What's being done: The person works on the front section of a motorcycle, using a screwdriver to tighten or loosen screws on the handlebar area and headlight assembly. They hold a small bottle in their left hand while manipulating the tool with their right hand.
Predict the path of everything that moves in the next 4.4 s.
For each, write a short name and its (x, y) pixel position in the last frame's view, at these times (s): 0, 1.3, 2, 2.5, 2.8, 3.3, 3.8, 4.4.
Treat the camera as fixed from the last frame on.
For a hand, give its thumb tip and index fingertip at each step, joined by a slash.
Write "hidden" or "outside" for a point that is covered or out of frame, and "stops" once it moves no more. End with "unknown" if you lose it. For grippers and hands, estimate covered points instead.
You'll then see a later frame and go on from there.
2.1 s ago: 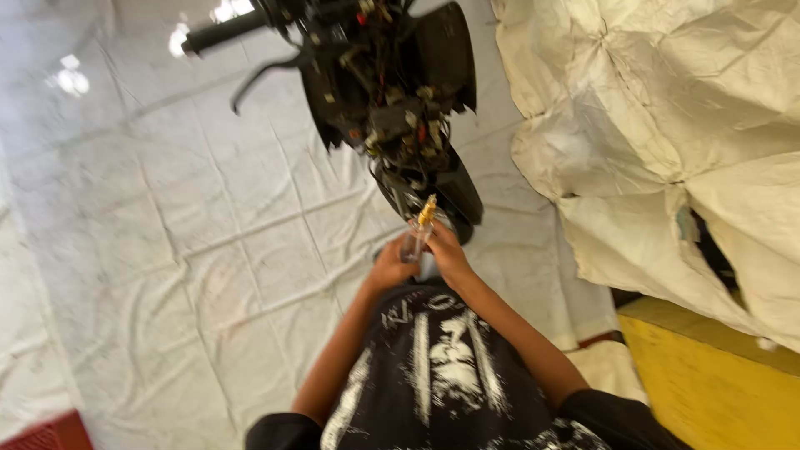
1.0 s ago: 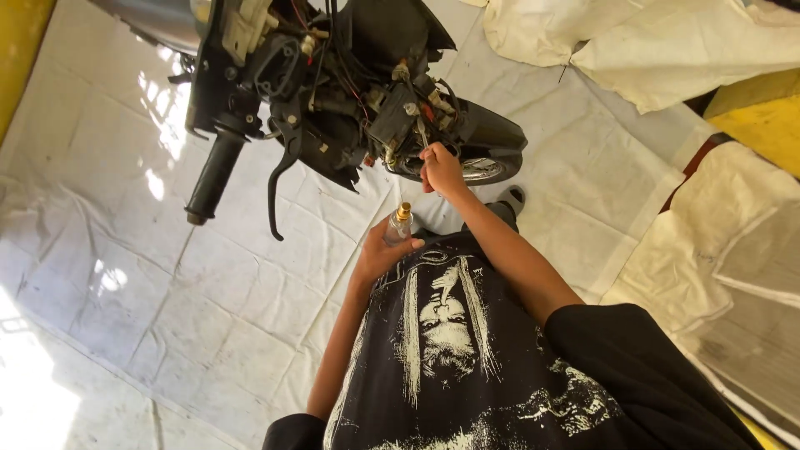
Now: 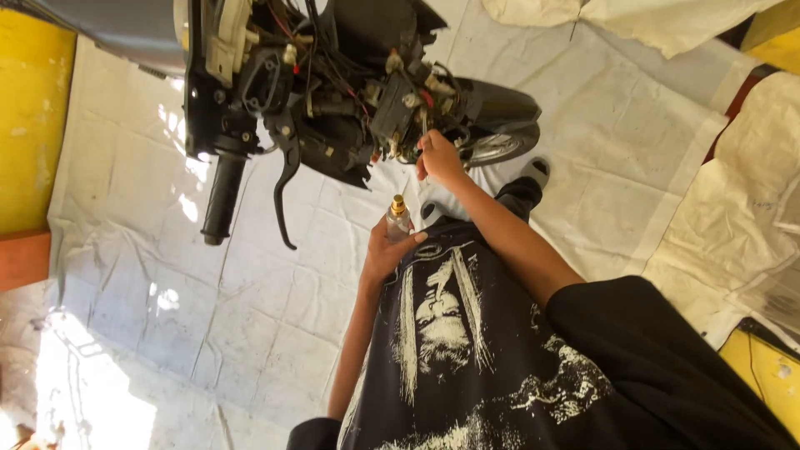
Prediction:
white toothbrush: (424, 131) (423, 142) (414, 145) (417, 133) (415, 133) (419, 136) (418, 138) (421, 132)
left hand: (429, 236)/(413, 228) (433, 233)/(416, 226) (420, 231)/(406, 217) (420, 236)/(409, 227) (418, 238)/(410, 227) (420, 236)/(408, 218) (411, 219)/(413, 222) (381, 218)/(398, 211)
right hand: (426, 141)/(419, 148) (426, 152)/(416, 163) (414, 153)/(407, 162) (417, 136)/(410, 145) (415, 139)/(408, 146) (419, 149)/(413, 158) (418, 153)/(412, 157) (422, 147)/(415, 152)

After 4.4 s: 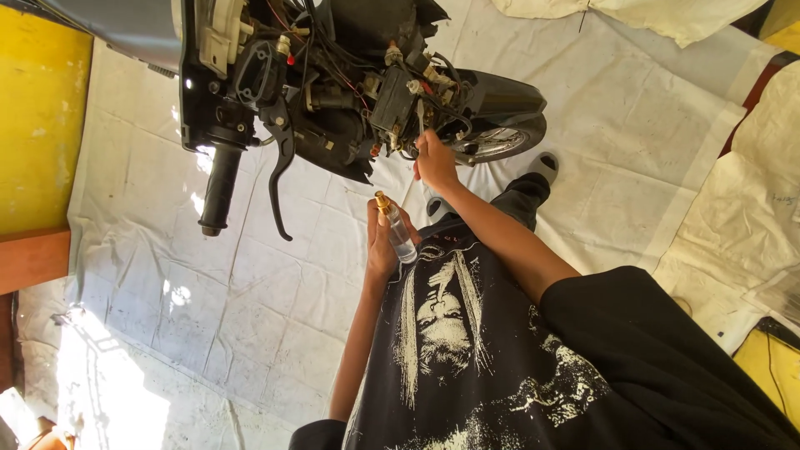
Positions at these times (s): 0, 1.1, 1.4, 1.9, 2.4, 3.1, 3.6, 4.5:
small clear spray bottle with gold top: (395, 228) (410, 209) (403, 213) (414, 202) (412, 209) hidden hidden (418, 212)
white toothbrush: (421, 127) (420, 124) (418, 130) (418, 139) (418, 131) (476, 181) (430, 145) (422, 132)
left hand: (377, 212)/(395, 205) (428, 214)/(410, 181) (420, 213)/(399, 184) (431, 202)/(414, 175) (428, 210)/(412, 184) (423, 167)/(434, 146) (424, 176)/(428, 158) (432, 210)/(425, 186)
right hand: (422, 142)/(416, 147) (417, 134)/(409, 142) (418, 138)/(410, 146) (418, 152)/(413, 160) (418, 146)/(412, 151) (476, 186)/(470, 192) (428, 152)/(420, 156) (422, 133)/(414, 136)

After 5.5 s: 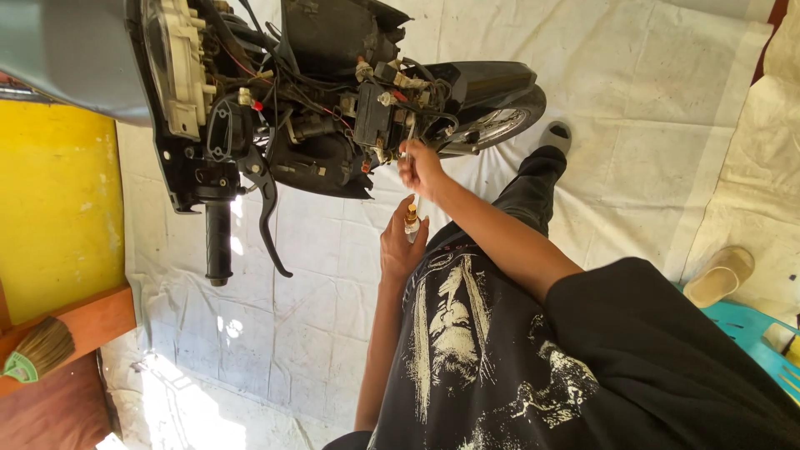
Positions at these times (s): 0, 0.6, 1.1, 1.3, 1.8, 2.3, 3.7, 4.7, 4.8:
left hand: (426, 219)/(411, 198) (430, 216)/(422, 203) (430, 219)/(424, 209) (433, 221)/(426, 212) (429, 217)/(424, 209) (425, 217)/(419, 210) (430, 218)/(426, 212) (426, 220)/(421, 217) (424, 220)/(420, 217)
right hand: (407, 145)/(401, 146) (410, 146)/(402, 148) (409, 140)/(402, 143) (407, 147)/(399, 151) (404, 138)/(397, 145) (409, 137)/(401, 143) (413, 143)/(404, 145) (399, 155)/(391, 159) (402, 148)/(390, 152)

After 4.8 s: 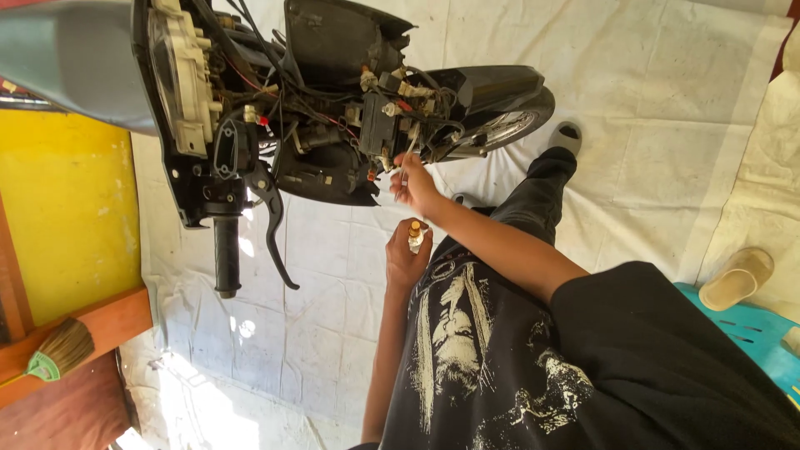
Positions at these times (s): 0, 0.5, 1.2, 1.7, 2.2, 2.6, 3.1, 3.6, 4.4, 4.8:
white toothbrush: (409, 154) (412, 153) (417, 146) (417, 150) (413, 154) (413, 154) (417, 146) (420, 141) (417, 157) (418, 160)
right hand: (408, 155)/(396, 160) (412, 153)/(402, 161) (416, 141)/(408, 150) (415, 148)/(404, 158) (412, 156)/(405, 164) (411, 158)/(404, 167) (415, 150)/(410, 157) (421, 144)/(414, 154) (418, 160)/(412, 170) (418, 165)/(413, 173)

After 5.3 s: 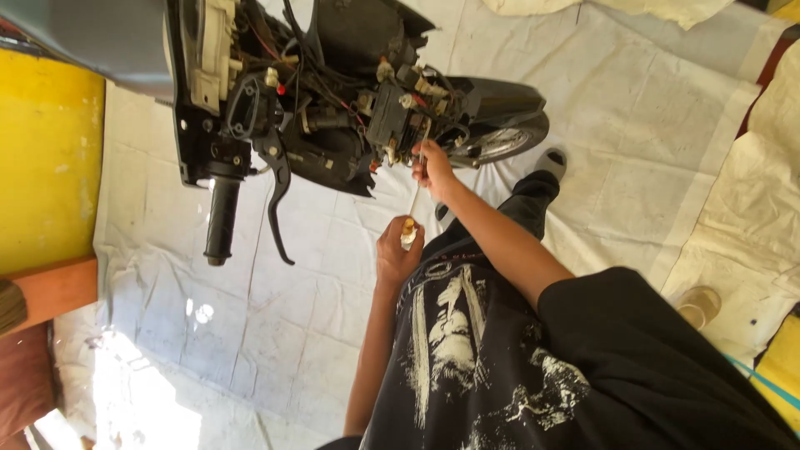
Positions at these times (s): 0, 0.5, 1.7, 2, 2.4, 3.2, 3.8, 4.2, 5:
small clear spray bottle with gold top: (408, 234) (410, 233) (413, 233) (410, 233) (405, 234) (414, 226) (456, 172) (504, 142) (364, 15)
white toothbrush: (422, 145) (421, 147) (420, 147) (419, 143) (419, 147) (423, 148) (491, 126) (572, 46) (482, 22)
left hand: (421, 227)/(416, 224) (424, 226)/(420, 224) (427, 227)/(423, 227) (425, 226)/(420, 225) (418, 224)/(414, 223) (428, 219)/(421, 213) (464, 156)/(438, 145) (505, 117)/(474, 118) outside
right hand: (424, 144)/(415, 149) (420, 143)/(412, 150) (416, 148)/(410, 151) (415, 145)/(409, 150) (419, 148)/(411, 153) (418, 150)/(413, 153) (497, 128)/(491, 139) (571, 43)/(563, 58) (497, 26)/(492, 39)

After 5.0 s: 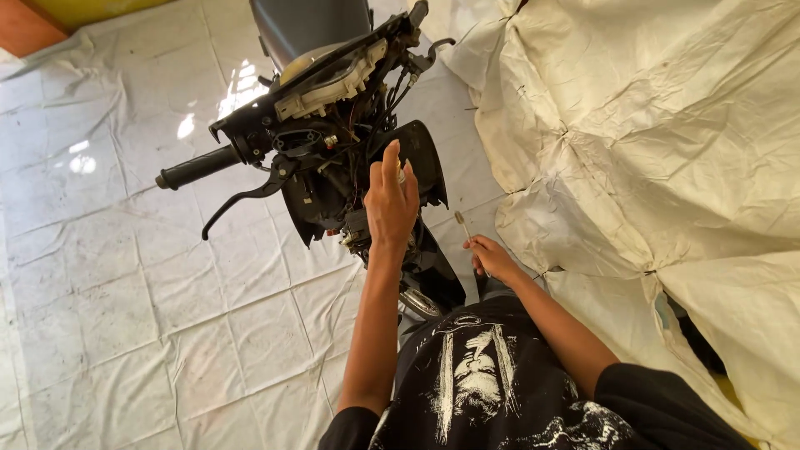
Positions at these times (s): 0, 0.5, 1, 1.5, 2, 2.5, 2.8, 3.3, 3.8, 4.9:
small clear spray bottle with gold top: (401, 179) (441, 80) (451, 65) (443, 80) (432, 102) (449, 112) (446, 107) (442, 109) (440, 112) (448, 105)
white toothbrush: (468, 234) (462, 175) (488, 98) (460, 91) (430, 70) (422, 45) (424, 44) (406, 59) (421, 59) (410, 60)
left hand: (406, 166)/(394, 140) (443, 76)/(437, 53) (448, 57)/(439, 41) (438, 72)/(432, 56) (433, 93)/(424, 74) (452, 102)/(440, 85) (448, 97)/(435, 83) (450, 100)/(433, 89) (450, 104)/(433, 94) (458, 97)/(442, 86)
right hand: (471, 245)/(464, 247) (472, 183)/(466, 189) (496, 104)/(487, 110) (471, 99)/(461, 105) (446, 75)/(438, 79) (434, 41)/(437, 42) (438, 40)/(438, 38) (424, 64)/(423, 75) (440, 62)/(441, 80) (424, 60)/(425, 80)

